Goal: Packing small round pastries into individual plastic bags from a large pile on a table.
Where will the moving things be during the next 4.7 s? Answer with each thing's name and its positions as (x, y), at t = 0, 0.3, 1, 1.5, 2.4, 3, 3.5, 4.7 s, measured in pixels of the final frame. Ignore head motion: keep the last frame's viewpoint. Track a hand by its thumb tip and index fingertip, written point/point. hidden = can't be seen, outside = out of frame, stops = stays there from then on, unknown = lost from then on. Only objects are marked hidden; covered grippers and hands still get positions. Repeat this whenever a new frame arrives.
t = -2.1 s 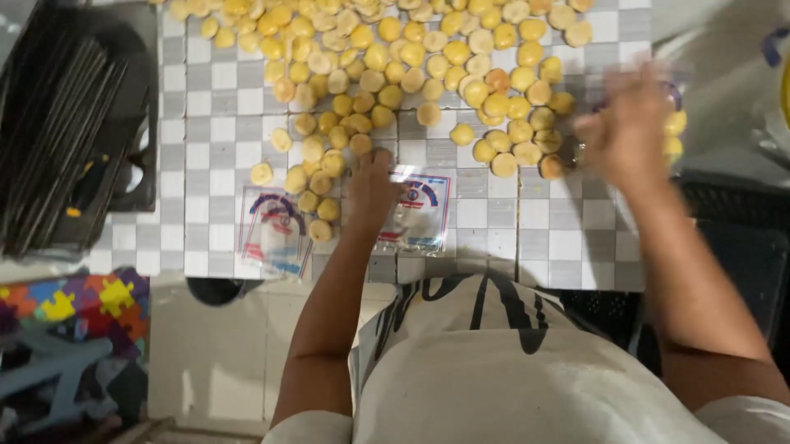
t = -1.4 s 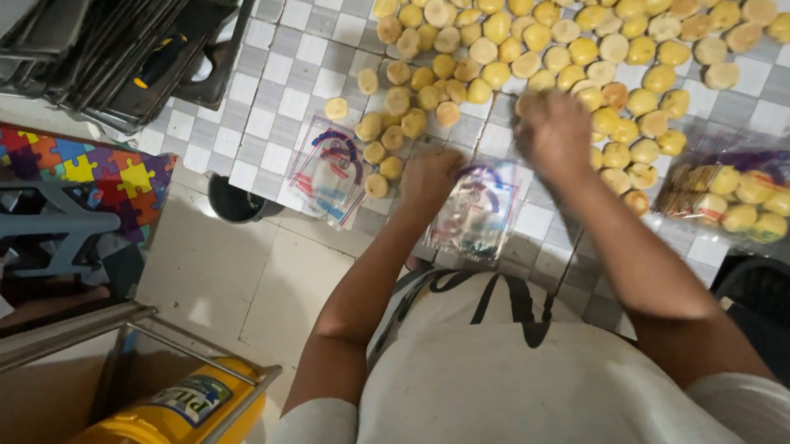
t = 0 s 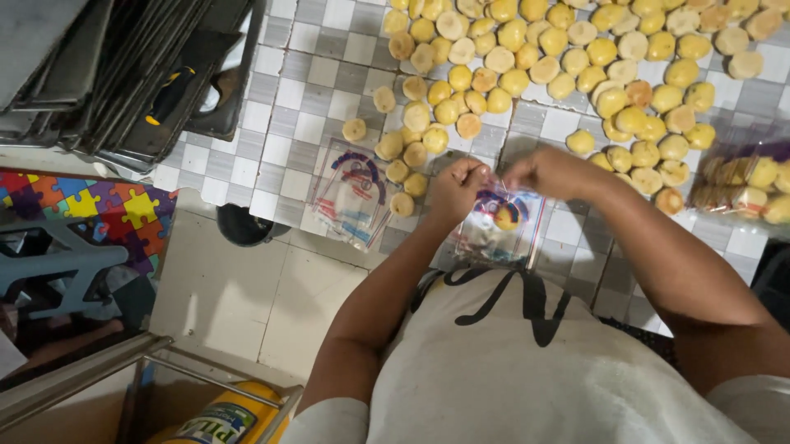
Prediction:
clear plastic bag with purple logo: (500, 222) (502, 225) (501, 228) (503, 226) (502, 227) (498, 230) (493, 167) (519, 211)
round yellow pastry: (506, 217) (510, 222) (510, 219) (506, 231) (504, 232) (473, 236) (472, 199) (487, 234)
round yellow pastry: (513, 83) (512, 85) (492, 185) (500, 207) (508, 206) (496, 228) (486, 166) (513, 213)
round yellow pastry: (562, 85) (562, 85) (562, 85) (562, 85) (519, 152) (498, 211) (525, 182) (547, 211)
left hand: (489, 170)/(491, 170) (489, 190)/(487, 178) (476, 179)/(485, 174) (473, 178)/(482, 174) (465, 177)/(478, 176) (472, 186)/(476, 169) (486, 197)/(480, 160) (513, 199)/(510, 186)
right hand: (513, 189)/(509, 193) (535, 104)/(512, 73) (506, 185)/(492, 170) (507, 192)/(498, 182) (523, 160)/(512, 146) (518, 170)/(514, 125) (502, 197)/(502, 164) (506, 221)/(512, 200)

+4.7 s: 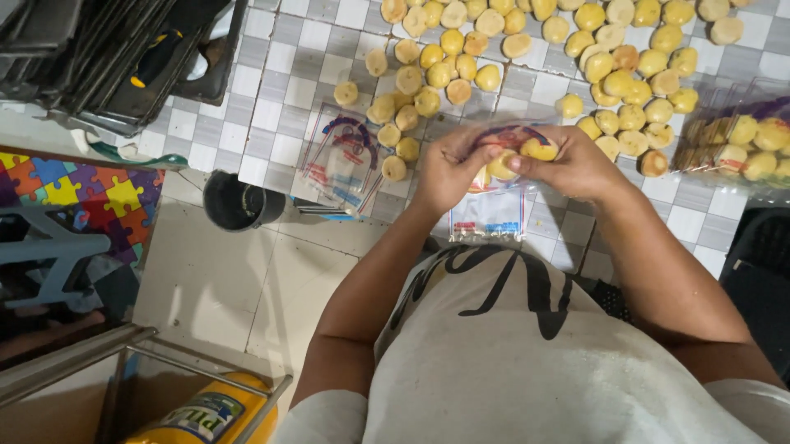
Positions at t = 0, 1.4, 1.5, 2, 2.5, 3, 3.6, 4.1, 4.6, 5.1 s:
clear plastic bag with purple logo: (510, 154) (262, 180) (240, 203) (261, 274) (275, 312) (222, 420) (219, 407) (245, 384) (270, 334) (308, 259)
round yellow pastry: (479, 176) (245, 220) (224, 240) (256, 310) (274, 346) outside (227, 441) (251, 417) (267, 369) (307, 298)
round yellow pastry: (504, 165) (272, 210) (250, 229) (275, 289) (289, 323) (234, 431) (240, 424) (263, 400) (286, 352) (324, 278)
round yellow pastry: (538, 149) (280, 206) (255, 228) (280, 278) (299, 323) (230, 435) (234, 429) (262, 405) (282, 350) (329, 273)
left hand: (505, 141)/(501, 128) (278, 222)/(255, 202) (259, 234)/(239, 220) (294, 294)/(259, 290) (308, 328)/(283, 316) (232, 441)/(226, 426) (212, 436)/(218, 419) (239, 397)/(243, 385) (291, 341)/(279, 327) (344, 288)/(312, 270)
right hand: (498, 164)/(503, 145) (260, 190)/(264, 192) (237, 237)/(229, 230) (275, 307)/(252, 285) (288, 359)/(271, 332) (249, 439)/(234, 432) (238, 406)/(225, 401) (249, 393)/(241, 395) (268, 371)/(270, 369) (325, 300)/(308, 283)

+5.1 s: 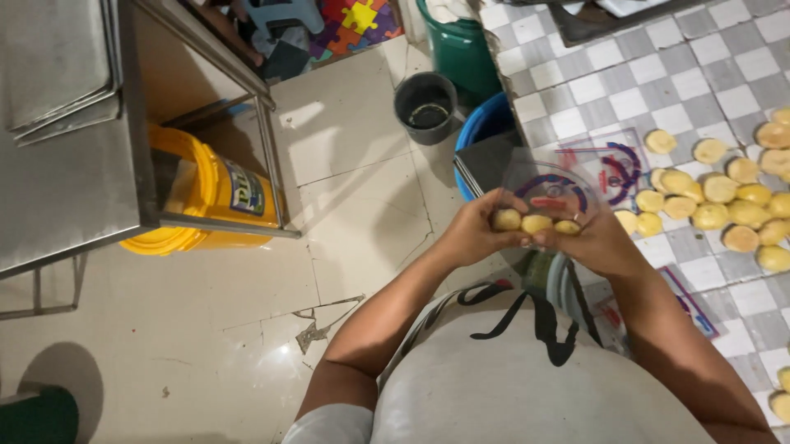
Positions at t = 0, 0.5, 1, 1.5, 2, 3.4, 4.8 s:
clear plastic bag with purple logo: (547, 201) (694, 224) (697, 282) (681, 280) (678, 280) (668, 282) (668, 279)
round yellow pastry: (506, 220) (647, 223) (653, 280) (639, 268) (640, 268) (630, 268) (629, 269)
round yellow pastry: (536, 223) (677, 243) (678, 295) (657, 285) (655, 283) (646, 286) (647, 286)
round yellow pastry: (567, 227) (708, 260) (704, 314) (678, 304) (673, 303) stops
round yellow pastry: hidden outside outside (775, 256) (743, 257) (683, 276) (672, 271)
round yellow pastry: hidden hidden (787, 227) (787, 227) (787, 227) (767, 234) (681, 270)
left hand: (531, 244)/(526, 209) (660, 236)/(666, 216) (668, 275)/(662, 271) (676, 266)/(655, 270) (669, 270)/(648, 259) (699, 247)/(693, 260) (688, 253)/(688, 254)
right hand: (527, 236)/(532, 214) (660, 255)/(686, 220) (712, 291)/(713, 291) (758, 257)/outside (739, 269)/(741, 256) (776, 247)/(783, 243) (679, 287)/(696, 262)

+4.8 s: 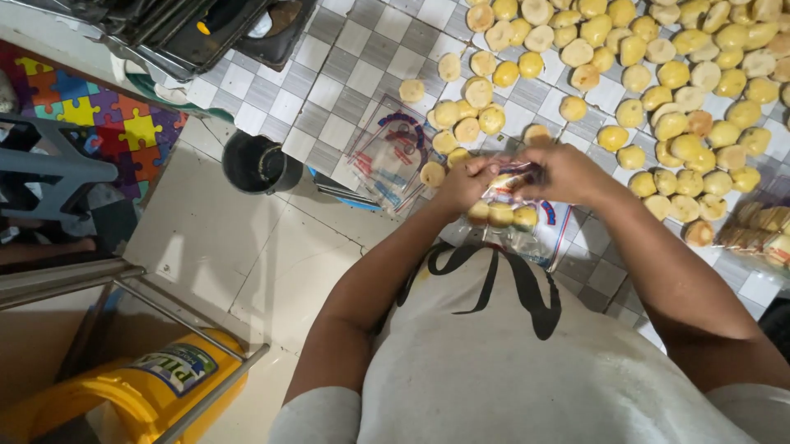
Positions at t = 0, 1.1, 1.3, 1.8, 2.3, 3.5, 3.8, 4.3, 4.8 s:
clear plastic bag with purple logo: (509, 197) (503, 192) (501, 195) (510, 194) (509, 191) (504, 199) (498, 178) (448, 201) (376, 277)
round yellow pastry: (478, 212) (475, 213) (474, 214) (479, 205) (479, 203) (484, 220) (465, 222) (424, 227) (361, 300)
round yellow pastry: (500, 215) (496, 216) (495, 217) (498, 213) (501, 210) (509, 219) (489, 220) (448, 224) (392, 292)
round yellow pastry: (525, 217) (521, 218) (520, 219) (523, 220) (525, 216) (533, 216) (514, 217) (474, 218) (422, 284)
round yellow pastry: (504, 191) (519, 195) (517, 192) (525, 196) (526, 191) (527, 196) (506, 209) (462, 236) (399, 275)
round yellow pastry: (512, 180) (497, 189) (496, 190) (503, 189) (504, 186) (503, 195) (483, 205) (442, 228) (384, 260)
round yellow pastry: (531, 64) (502, 73) (506, 87) (502, 153) (494, 160) (482, 196) (461, 208) (418, 232) (357, 267)
left hand: (503, 167)/(506, 164) (479, 193)/(476, 151) (464, 195)/(467, 162) (480, 180)/(478, 149) (481, 182)/(477, 151) (488, 187)/(486, 165) (488, 163)/(480, 159) (428, 195)/(400, 166) (338, 283)/(351, 266)
right hand: (518, 200)/(514, 168) (505, 49)/(512, 66) (502, 94)/(517, 72) (510, 153)/(504, 140) (500, 158)/(496, 144) (510, 182)/(516, 163) (502, 169)/(516, 162) (457, 193)/(435, 169) (396, 229)/(381, 229)

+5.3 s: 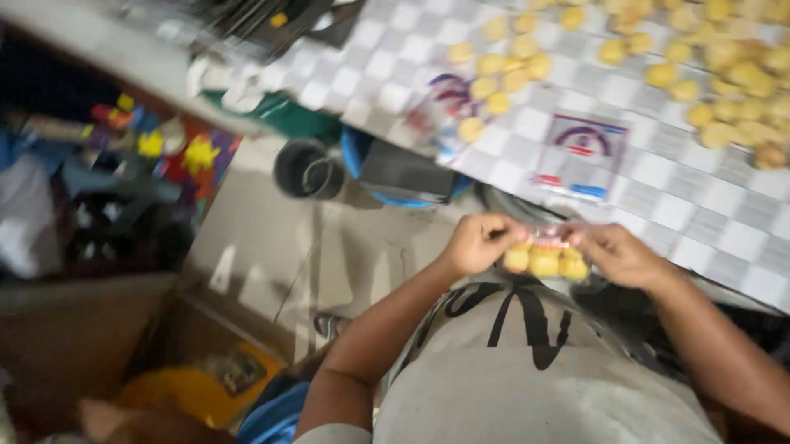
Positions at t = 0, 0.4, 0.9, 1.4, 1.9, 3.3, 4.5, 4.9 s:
clear plastic bag with purple logo: (544, 250) (642, 166) (656, 169) (744, 214) (763, 209) (720, 214) stops
clear plastic bag with purple logo: (581, 158) (581, 158) (581, 158) (581, 158) (581, 158) (598, 125) (605, 134) (606, 135)
round yellow pastry: (517, 259) (572, 249) (637, 237) (699, 225) hidden hidden hidden hidden
round yellow pastry: (544, 263) (600, 254) (667, 244) (730, 234) hidden hidden hidden hidden
round yellow pastry: (573, 265) (630, 258) (699, 250) (764, 242) hidden hidden hidden hidden
round yellow pastry: (660, 75) (660, 75) (660, 75) (660, 75) (660, 75) (662, 65) (649, 110) (656, 89)
left hand: (523, 234)/(525, 233) (619, 183)/(617, 181) (630, 187)/(640, 180) (728, 184)/(711, 193) (675, 147)/(682, 124) (568, 100)/(577, 86) (582, 118)/(587, 109) (603, 115)/(611, 118)
right hand: (573, 241)/(550, 234) (653, 194)/(639, 182) (636, 214)/(639, 171) (788, 202)/outside (695, 225)/(723, 190) (666, 70)/(681, 61) (653, 119)/(656, 99) (669, 96)/(669, 75)

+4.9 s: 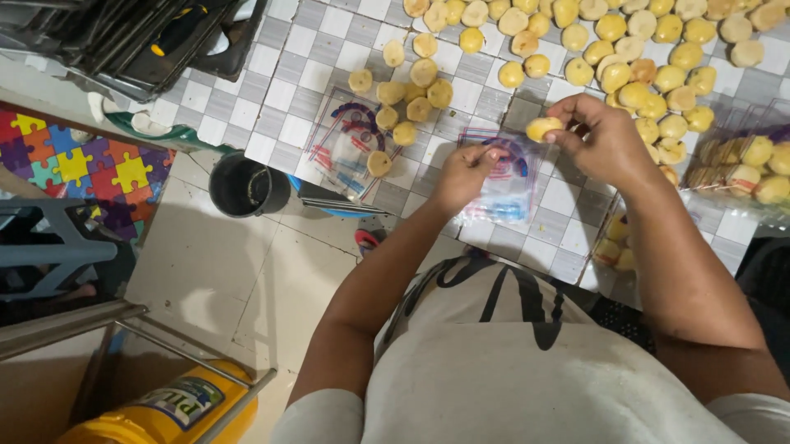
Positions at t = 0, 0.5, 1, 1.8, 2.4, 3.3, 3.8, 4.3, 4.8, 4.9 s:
clear plastic bag with purple logo: (497, 179) (505, 180) (512, 162) (490, 182) (392, 211) (214, 304) (193, 324) (304, 241) (438, 167) (449, 171)
round yellow pastry: (543, 128) (519, 146) (526, 165) (508, 172) (434, 188) (305, 266) (278, 293) (368, 233) (464, 180) (474, 188)
round yellow pastry: (536, 65) (536, 65) (542, 62) (491, 156) (405, 219) (290, 283) (264, 306) (353, 241) (445, 185) (452, 191)
left hand: (497, 153)/(506, 155) (506, 150)/(510, 147) (499, 130)/(512, 134) (469, 127)/(483, 127) (386, 213)/(373, 181) (285, 298)/(269, 272) (236, 328)/(231, 312) (331, 235)/(341, 235) (434, 174)/(433, 163) (438, 174)/(427, 177)
right hand: (551, 140)/(551, 117) (528, 159)/(524, 143) (541, 73)/(544, 57) (486, 142)/(483, 136) (427, 202)/(414, 192) (281, 294)/(279, 288) (281, 302)/(262, 287) (383, 117)/(375, 70) (471, 113)/(446, 93) (483, 111)/(460, 92)

